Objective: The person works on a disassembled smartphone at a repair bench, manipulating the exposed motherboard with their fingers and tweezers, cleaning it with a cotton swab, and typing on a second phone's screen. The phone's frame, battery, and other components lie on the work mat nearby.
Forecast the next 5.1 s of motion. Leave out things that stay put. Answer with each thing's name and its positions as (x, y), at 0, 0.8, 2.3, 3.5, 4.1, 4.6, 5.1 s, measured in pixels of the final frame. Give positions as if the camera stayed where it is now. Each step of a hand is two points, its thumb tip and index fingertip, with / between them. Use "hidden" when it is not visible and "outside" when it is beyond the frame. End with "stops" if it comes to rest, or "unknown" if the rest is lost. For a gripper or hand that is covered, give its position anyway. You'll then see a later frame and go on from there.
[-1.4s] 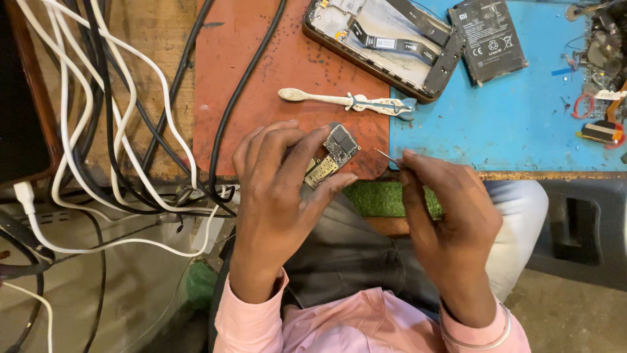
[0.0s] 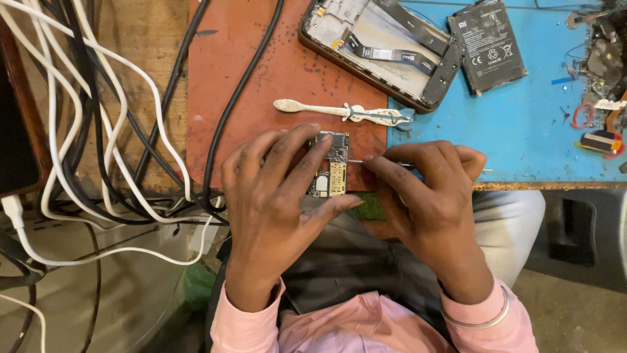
metal tweezers: (413, 166) (407, 143) (413, 160) (409, 169) (405, 168) (407, 173) (454, 128)
left hand: (358, 198)/(325, 140) (361, 192)/(328, 132) (355, 194)/(325, 134) (354, 194)/(326, 137) (352, 194)/(326, 137) (351, 195)/(325, 137) (332, 195)/(319, 131)
right hand: (375, 180)/(373, 156) (381, 158)/(373, 140) (382, 177)/(369, 153) (376, 183)/(362, 155) (371, 184)/(356, 155) (368, 183)/(359, 157) (415, 142)/(403, 118)

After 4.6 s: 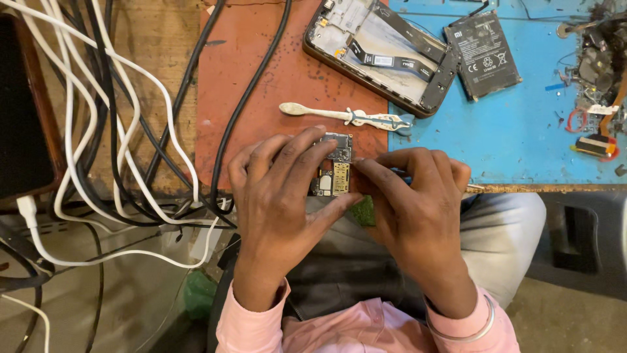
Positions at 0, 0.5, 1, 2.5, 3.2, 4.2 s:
metal tweezers: (408, 176) (452, 131) stops
white and blue toothbrush: (346, 116) (346, 116) (385, 178) (386, 184) (386, 187) (364, 184)
left hand: (353, 198)/(327, 142) (334, 199)/(321, 136) (334, 193)/(313, 146) (332, 186)/(309, 143) (328, 188)/(303, 146) (329, 188)/(306, 147)
right hand: (370, 187)/(360, 161) (415, 147)/(403, 123) (408, 218)/(395, 177) (389, 207)/(385, 177) (384, 214)/(383, 185) (378, 203)/(373, 169)

